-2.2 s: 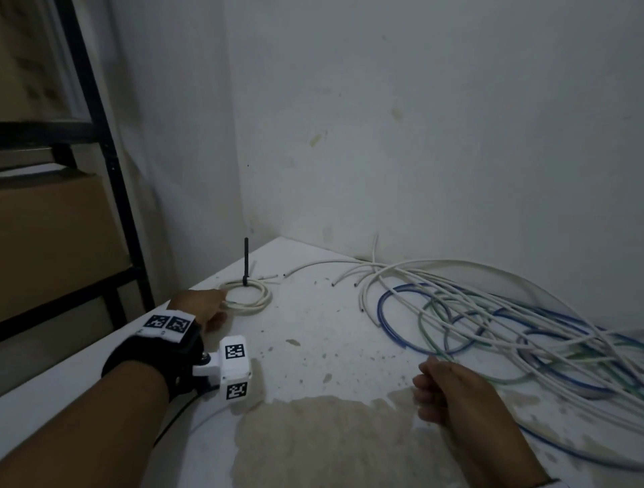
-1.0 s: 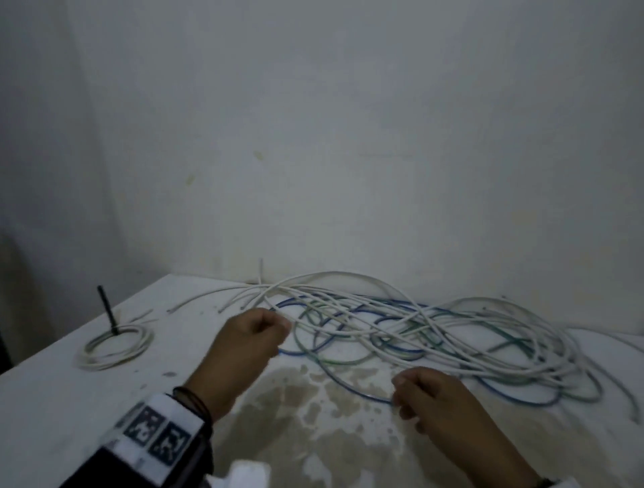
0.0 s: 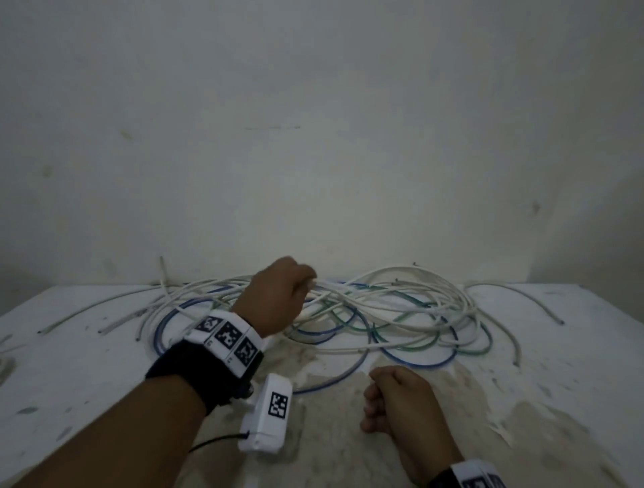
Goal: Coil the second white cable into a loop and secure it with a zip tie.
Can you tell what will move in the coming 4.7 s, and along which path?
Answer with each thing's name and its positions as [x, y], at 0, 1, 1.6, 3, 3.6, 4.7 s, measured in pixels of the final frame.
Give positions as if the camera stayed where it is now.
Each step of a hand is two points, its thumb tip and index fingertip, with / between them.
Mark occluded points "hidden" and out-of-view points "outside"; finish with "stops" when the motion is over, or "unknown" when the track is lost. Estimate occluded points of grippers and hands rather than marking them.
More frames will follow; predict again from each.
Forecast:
white cable: [316, 284] [385, 247] [291, 167] [381, 258] [325, 263] [323, 335]
left hand: [317, 278]/[314, 289] [203, 255]/[190, 275] [106, 134]/[134, 154] [365, 315]/[362, 332] [312, 280]/[329, 287] [313, 347]/[332, 343]
right hand: [372, 372]/[363, 383] [598, 271]/[561, 281] [439, 270]/[425, 276] [380, 259]/[382, 246] [375, 317]/[384, 372] [359, 356]/[344, 356]

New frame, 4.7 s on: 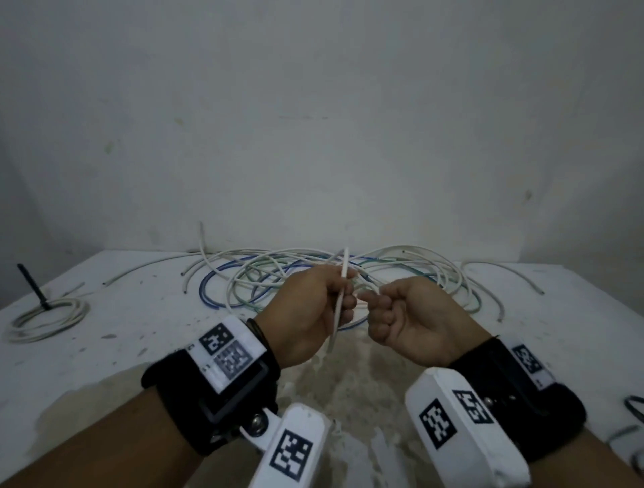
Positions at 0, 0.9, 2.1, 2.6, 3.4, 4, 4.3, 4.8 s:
white cable: [342, 290] [354, 274] [363, 288] [365, 285] [459, 191] [477, 196] [429, 238] [376, 268]
left hand: [345, 279]/[360, 274] [361, 281]/[356, 286] [365, 293]/[357, 309] [363, 238]/[377, 241] [358, 229]/[355, 228] [340, 327]/[344, 315] [351, 251]/[347, 276] [359, 205]/[376, 212]
right hand: [376, 292]/[365, 289] [351, 284]/[336, 289] [357, 289]/[339, 305] [373, 257]/[356, 273] [530, 161]/[525, 175] [570, 161]/[559, 171] [531, 212]/[522, 208] [458, 247]/[452, 250]

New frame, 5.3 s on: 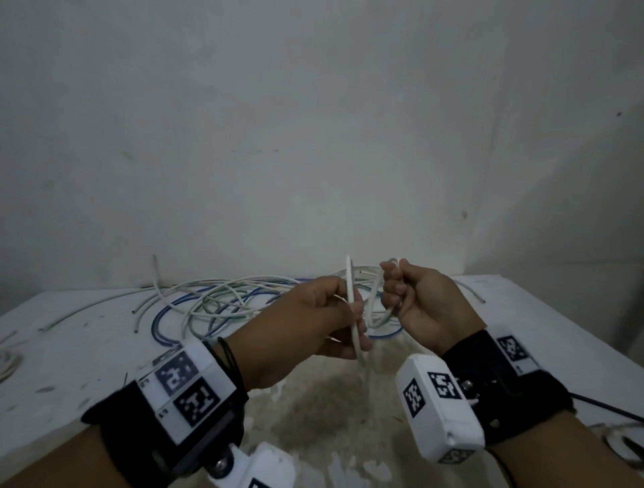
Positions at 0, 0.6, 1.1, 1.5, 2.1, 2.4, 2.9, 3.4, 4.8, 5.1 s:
white cable: [360, 307] [325, 291] [344, 317] [343, 314] [348, 321] [353, 304] [338, 302] [300, 282] [315, 337] [310, 333]
left hand: [360, 301]/[365, 310] [340, 245]/[334, 243] [317, 287]/[331, 292] [328, 277]/[317, 270] [306, 271]/[315, 283] [332, 276]/[344, 284] [312, 251]/[328, 278] [263, 242]/[277, 263] [293, 289]/[307, 313] [287, 284]/[302, 309]
right hand: [398, 259]/[386, 264] [330, 299]/[311, 310] [359, 280]/[334, 288] [355, 260]/[341, 299] [364, 265]/[346, 300] [362, 243]/[360, 271] [355, 246]/[341, 256] [347, 274]/[344, 275] [347, 304]/[328, 300] [347, 313]/[328, 297]

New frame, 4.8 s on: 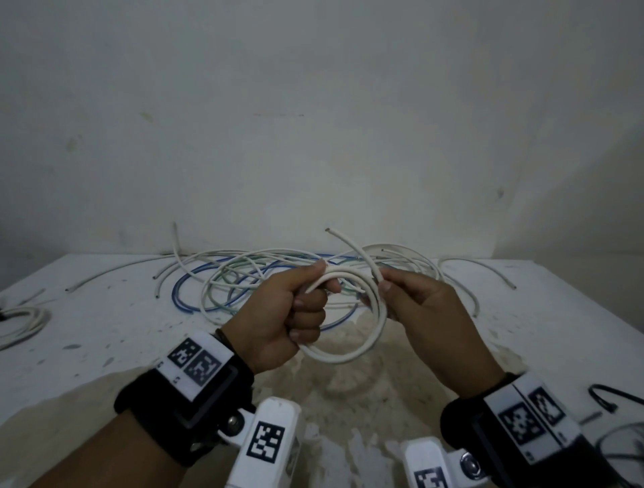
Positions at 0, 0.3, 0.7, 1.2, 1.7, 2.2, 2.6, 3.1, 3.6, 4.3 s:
white cable: [343, 313] [338, 308] [344, 324] [427, 396] [553, 482] [469, 413] [442, 394] [423, 371] [380, 348] [389, 357]
black zip tie: [616, 392] [616, 392] [616, 392] [616, 392] [616, 392] [616, 392] [601, 401] [566, 328] [398, 357] [384, 317]
left hand: [321, 260]/[336, 287] [315, 255]/[331, 282] [315, 252]/[344, 301] [398, 322]/[418, 350] [519, 386]/[533, 423] [438, 353]/[437, 372] [408, 340]/[419, 349] [391, 327]/[393, 345] [348, 318]/[354, 312] [364, 322]/[366, 332]
right hand: [379, 280]/[361, 274] [378, 290]/[359, 271] [369, 295]/[358, 273] [426, 342]/[408, 348] [528, 396]/[539, 410] [587, 353]/[598, 366] [583, 405]/[612, 386] [566, 328]/[573, 338] [414, 378]/[400, 381] [407, 344]/[394, 348]

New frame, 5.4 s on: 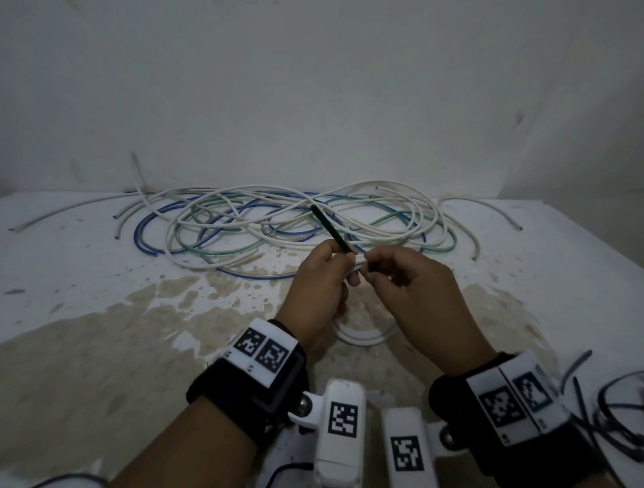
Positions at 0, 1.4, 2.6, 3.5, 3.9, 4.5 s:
white cable: [364, 300] [368, 314] [374, 316] [384, 318] [385, 323] [384, 316]
black zip tie: [334, 233] [373, 267] [388, 268] [402, 276] [403, 269] [405, 263]
left hand: [349, 257]/[359, 259] [356, 258]/[367, 242] [366, 263]/[381, 248] [382, 269]/[401, 281] [381, 267]/[396, 274] [382, 258]/[398, 256]
right hand: [368, 272]/[362, 254] [388, 251]/[386, 235] [394, 248]/[393, 228] [385, 260]/[392, 274] [394, 251]/[402, 275] [394, 252]/[391, 259]

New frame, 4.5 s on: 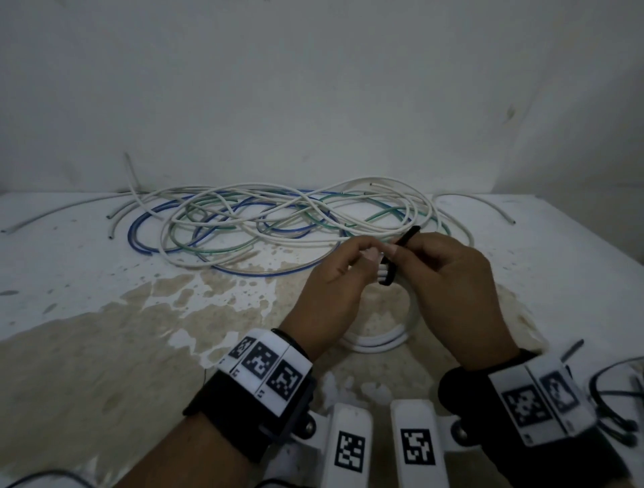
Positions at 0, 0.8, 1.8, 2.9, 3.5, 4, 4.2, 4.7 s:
white cable: [378, 309] [379, 314] [381, 323] [380, 329] [380, 317] [335, 326] [257, 321] outside
black zip tie: [395, 254] [411, 238] [411, 252] [409, 252] [372, 245] [294, 260] [204, 259] outside
left hand: [375, 252]/[391, 250] [386, 270]/[389, 260] [377, 271]/[380, 282] [386, 266]/[395, 266] [363, 254]/[368, 268] [313, 263]/[307, 288] [216, 276]/[227, 289] outside
right hand: [387, 245]/[384, 252] [407, 230]/[403, 241] [399, 252]/[395, 259] [393, 258]/[387, 261] [383, 264]/[379, 253] [326, 268]/[324, 290] [233, 263]/[239, 285] [148, 250]/[149, 271]

